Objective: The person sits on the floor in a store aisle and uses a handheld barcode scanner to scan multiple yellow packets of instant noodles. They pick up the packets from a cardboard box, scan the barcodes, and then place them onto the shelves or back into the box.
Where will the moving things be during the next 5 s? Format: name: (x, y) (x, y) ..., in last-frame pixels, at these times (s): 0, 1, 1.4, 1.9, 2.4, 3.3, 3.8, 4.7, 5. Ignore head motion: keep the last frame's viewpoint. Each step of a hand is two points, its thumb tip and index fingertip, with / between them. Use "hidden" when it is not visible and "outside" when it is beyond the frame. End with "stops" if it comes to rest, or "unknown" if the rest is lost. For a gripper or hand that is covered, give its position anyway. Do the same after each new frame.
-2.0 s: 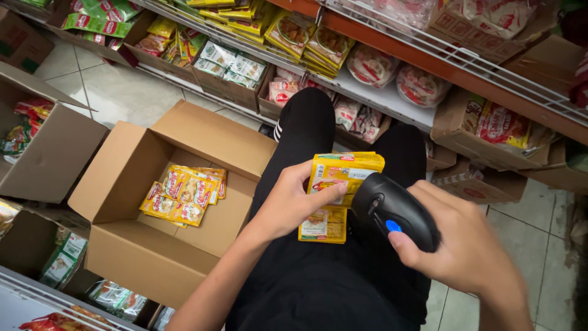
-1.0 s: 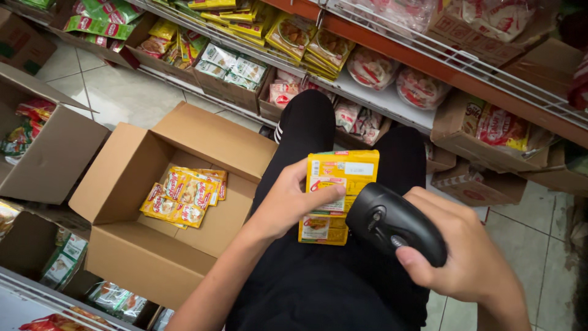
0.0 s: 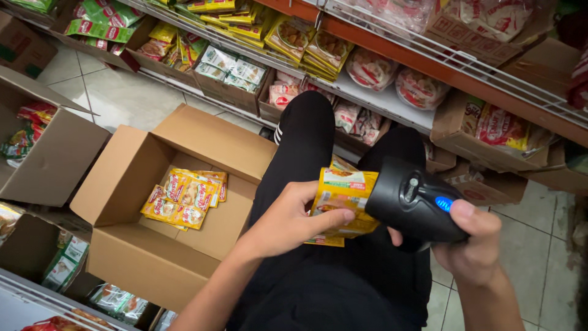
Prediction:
black handheld barcode scanner: (418, 202) (405, 242) (408, 239) (406, 242) (412, 248) (412, 240) (417, 230) (408, 191) (424, 174)
strip of yellow seasoning sachets: (344, 199) (349, 194) (350, 194) (349, 192) (351, 192) (352, 191) (354, 201) (357, 164) (357, 175)
left hand: (347, 218)/(354, 203) (353, 202)/(355, 177) (354, 200)/(355, 176) (352, 192)/(354, 167) (352, 193)/(354, 167) (355, 201)/(356, 169) (365, 219)/(364, 192) (366, 173)/(365, 147) (369, 196)/(372, 154)
right hand: (454, 205)/(394, 201) (412, 272)/(415, 232) (417, 272)/(415, 228) (412, 273)/(415, 230) (415, 277)/(424, 226) (413, 270)/(424, 232) (416, 259)/(427, 230) (441, 181)/(395, 194) (460, 173)/(412, 185)

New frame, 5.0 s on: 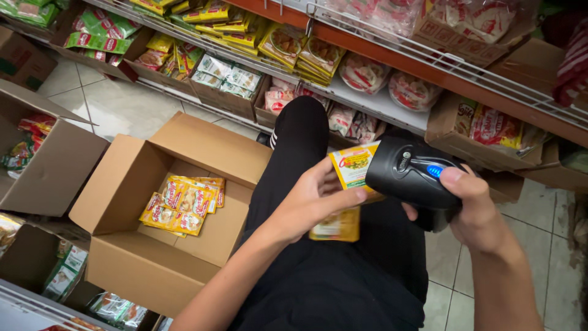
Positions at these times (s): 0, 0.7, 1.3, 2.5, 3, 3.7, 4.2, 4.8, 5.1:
black handheld barcode scanner: (415, 175) (413, 177) (427, 223) (416, 211) (407, 202) (422, 178) (420, 179) (434, 211) (419, 229)
strip of yellow seasoning sachets: (351, 177) (358, 192) (370, 181) (358, 175) (355, 167) (356, 181) (354, 190) (360, 177) (359, 173)
left hand: (362, 196)/(365, 156) (362, 200)/(365, 177) (362, 198)/(365, 172) (350, 184)/(354, 157) (348, 190)/(354, 151) (353, 202)/(359, 180) (353, 201)/(358, 174) (355, 186)/(359, 160) (356, 186)/(358, 162)
right hand: (449, 173)/(405, 186) (430, 179)/(412, 187) (422, 252)/(439, 215) (441, 219)/(404, 174) (444, 198)/(394, 197) (466, 169)/(400, 174) (462, 174)/(404, 183) (433, 235)/(445, 210) (421, 263)/(428, 221)

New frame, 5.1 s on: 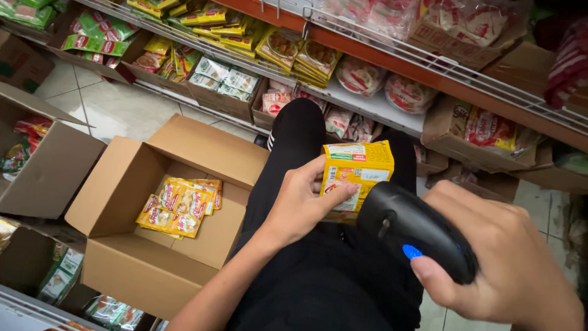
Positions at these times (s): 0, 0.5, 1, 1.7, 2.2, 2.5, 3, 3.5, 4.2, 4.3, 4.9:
black handheld barcode scanner: (416, 231) (420, 221) (391, 215) (408, 183) (418, 197) (431, 213) (411, 232) (416, 216) (392, 201) (397, 197) (455, 122)
strip of yellow seasoning sachets: (356, 175) (353, 177) (350, 169) (351, 193) (349, 193) (355, 189) (354, 181) (348, 175) (344, 176) (344, 179) (367, 140)
left hand: (353, 188)/(355, 163) (352, 187)/(354, 161) (349, 185)/(350, 152) (353, 196)/(360, 185) (348, 195)/(355, 178) (352, 194)/(357, 173) (353, 195)/(357, 173) (349, 190)/(347, 161) (353, 215)/(353, 165) (355, 220)/(355, 170) (347, 169)/(343, 142)
right hand: (419, 264)/(425, 223) (428, 246)/(425, 223) (415, 215)/(383, 195) (446, 179)/(400, 197) (430, 210)/(421, 201) (432, 235)/(438, 211) (413, 265)/(421, 227) (431, 235)/(406, 200) (417, 205)/(382, 200) (427, 201)/(390, 205) (515, 98)/(425, 110)

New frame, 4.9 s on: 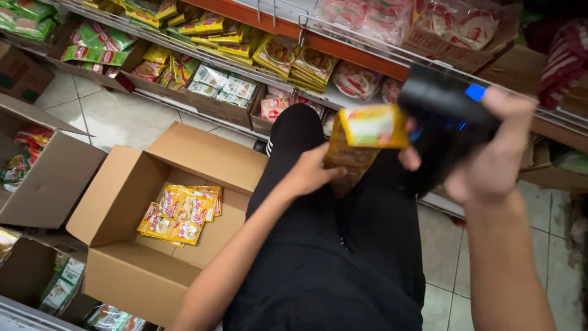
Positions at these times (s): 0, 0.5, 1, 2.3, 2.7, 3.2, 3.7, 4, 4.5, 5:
black handheld barcode scanner: (446, 118) (494, 116) (404, 155) (432, 139) (444, 130) (483, 124) (501, 117) (496, 116) (471, 125) (451, 119)
strip of yellow seasoning sachets: (364, 140) (387, 120) (351, 139) (362, 132) (366, 118) (378, 107) (387, 99) (384, 108) (377, 123) (372, 137)
left hand: (347, 170)/(343, 144) (350, 157)/(347, 145) (353, 117)/(350, 92) (358, 114)/(341, 74) (366, 112)/(352, 62) (382, 107)/(388, 33) (396, 68)/outside (394, 66)/(389, 20) (381, 94)/(368, 60) (375, 114)/(359, 78)
right hand: (501, 92)/(417, 107) (557, 100)/(485, 109) (435, 134)/(390, 133) (485, 123)/(423, 115) (506, 110)/(434, 101) (563, 113)/(458, 110) outside/(482, 109) (582, 115)/(480, 100) (451, 135)/(443, 103) (408, 124)/(424, 111)

